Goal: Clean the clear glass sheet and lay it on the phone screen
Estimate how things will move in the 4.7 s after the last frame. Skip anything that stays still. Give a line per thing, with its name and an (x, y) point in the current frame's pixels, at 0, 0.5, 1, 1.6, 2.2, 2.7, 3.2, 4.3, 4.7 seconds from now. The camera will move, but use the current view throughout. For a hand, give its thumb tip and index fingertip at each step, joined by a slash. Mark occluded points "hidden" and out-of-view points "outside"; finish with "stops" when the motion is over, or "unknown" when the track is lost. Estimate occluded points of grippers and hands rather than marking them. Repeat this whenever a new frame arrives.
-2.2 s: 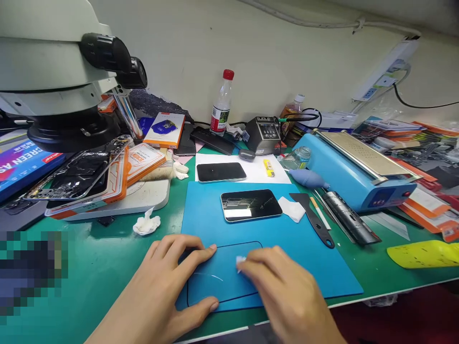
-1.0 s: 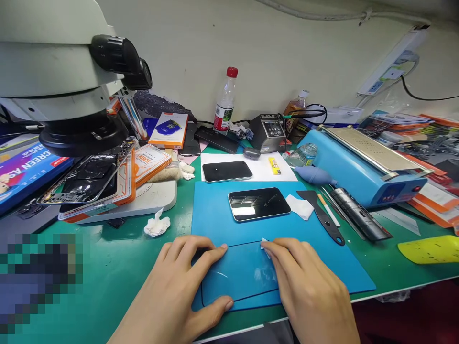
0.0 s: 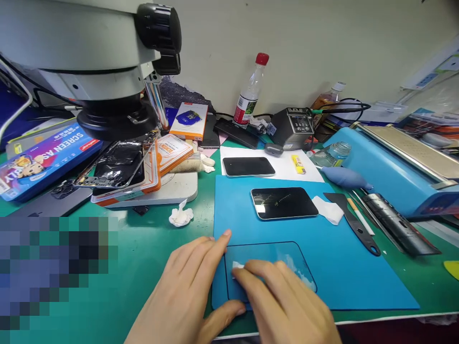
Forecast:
small white cleaning wipe: (237, 267) (228, 245) (234, 286) (253, 270) (267, 272) (254, 289) (304, 273) (278, 246) (251, 246)
left hand: (226, 289)/(233, 233) (230, 293)/(226, 229) (230, 289)/(229, 227) (230, 303)/(231, 228) (231, 298)/(229, 228) (229, 285)/(231, 229) (231, 285)/(231, 231) (225, 284)/(228, 229) (227, 286)/(230, 228)
right hand: (253, 282)/(236, 265) (249, 261)/(231, 250) (251, 297)/(233, 284) (269, 288)/(249, 276) (283, 288)/(257, 276) (291, 311)/(264, 288) (313, 292)/(294, 275) (279, 260)/(265, 251) (263, 260)/(247, 253)

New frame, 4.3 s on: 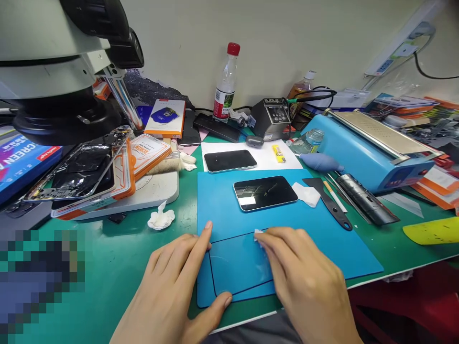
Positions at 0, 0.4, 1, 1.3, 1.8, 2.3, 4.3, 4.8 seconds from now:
small white cleaning wipe: (258, 234) (232, 238) (231, 244) (223, 242) (208, 240) (210, 242) (281, 253) (292, 260)
right hand: (260, 248)/(247, 241) (244, 251)/(229, 245) (245, 260)/(229, 256) (236, 257)/(222, 254) (219, 255)/(208, 251) (220, 252)/(209, 250) (302, 259)/(280, 255) (309, 265)/(292, 262)

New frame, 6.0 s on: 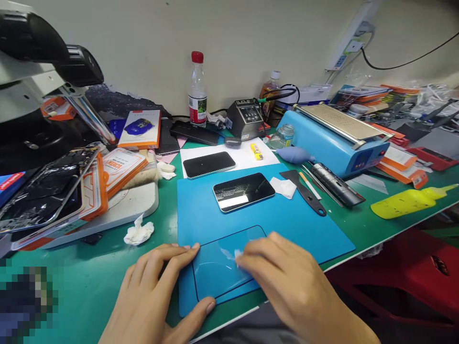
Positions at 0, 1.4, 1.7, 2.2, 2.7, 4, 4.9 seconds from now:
small white cleaning wipe: (238, 256) (189, 249) (186, 248) (212, 279) (296, 227) (288, 220) (296, 220)
left hand: (203, 287)/(196, 248) (209, 297)/(196, 246) (207, 296)/(194, 242) (207, 295)/(194, 244) (202, 288)/(198, 247) (198, 291)/(209, 235) (198, 295)/(206, 250)
right hand: (254, 255)/(238, 257) (201, 257)/(191, 261) (197, 249)/(185, 252) (235, 280)/(215, 283) (302, 226)/(302, 227) (293, 219)/(284, 213) (304, 217)/(295, 202)

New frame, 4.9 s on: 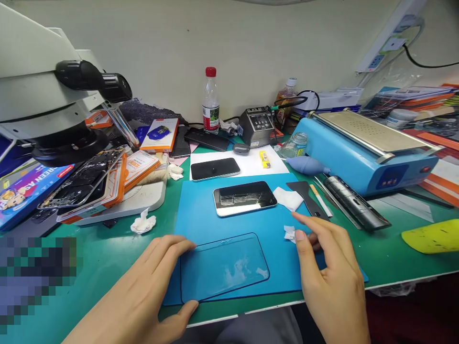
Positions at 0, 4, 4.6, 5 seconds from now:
clear glass sheet with black border: (223, 268) (206, 298) (157, 282) (179, 274)
small white cleaning wipe: (290, 233) (290, 233) (290, 233) (284, 241)
left hand: (184, 289)/(196, 248) (190, 287)/(224, 253) (121, 239)/(190, 216) (148, 224)/(176, 202)

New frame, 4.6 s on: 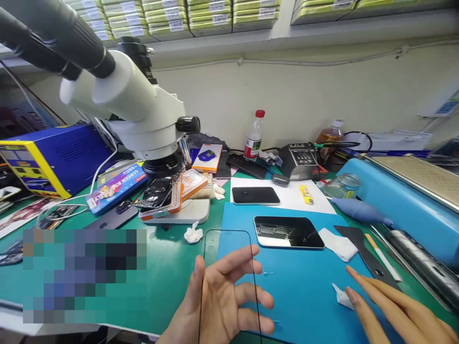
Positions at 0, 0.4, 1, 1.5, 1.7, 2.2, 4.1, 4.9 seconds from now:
clear glass sheet with black border: (229, 296) (228, 297) (181, 286) (180, 282) (178, 280) (175, 275) hidden (284, 303)
small white cleaning wipe: (344, 297) (342, 295) (303, 275) (278, 262) (265, 260) (282, 258) (354, 324) (362, 301)
left hand: (201, 249)/(251, 244) (209, 241)/(222, 224) (174, 241)/(187, 215) (169, 247)/(190, 222) (167, 245)/(189, 222) (165, 246)/(188, 224) unknown

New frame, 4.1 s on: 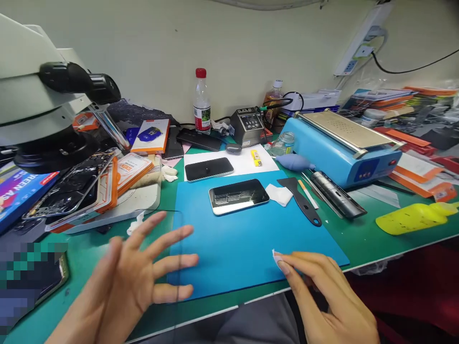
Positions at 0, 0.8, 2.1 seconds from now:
clear glass sheet with black border: hidden (233, 257) (239, 270)
small white cleaning wipe: (278, 258) (282, 233) (283, 232)
right hand: (287, 263)/(278, 256) (288, 239)/(282, 236) (289, 237)/(283, 234)

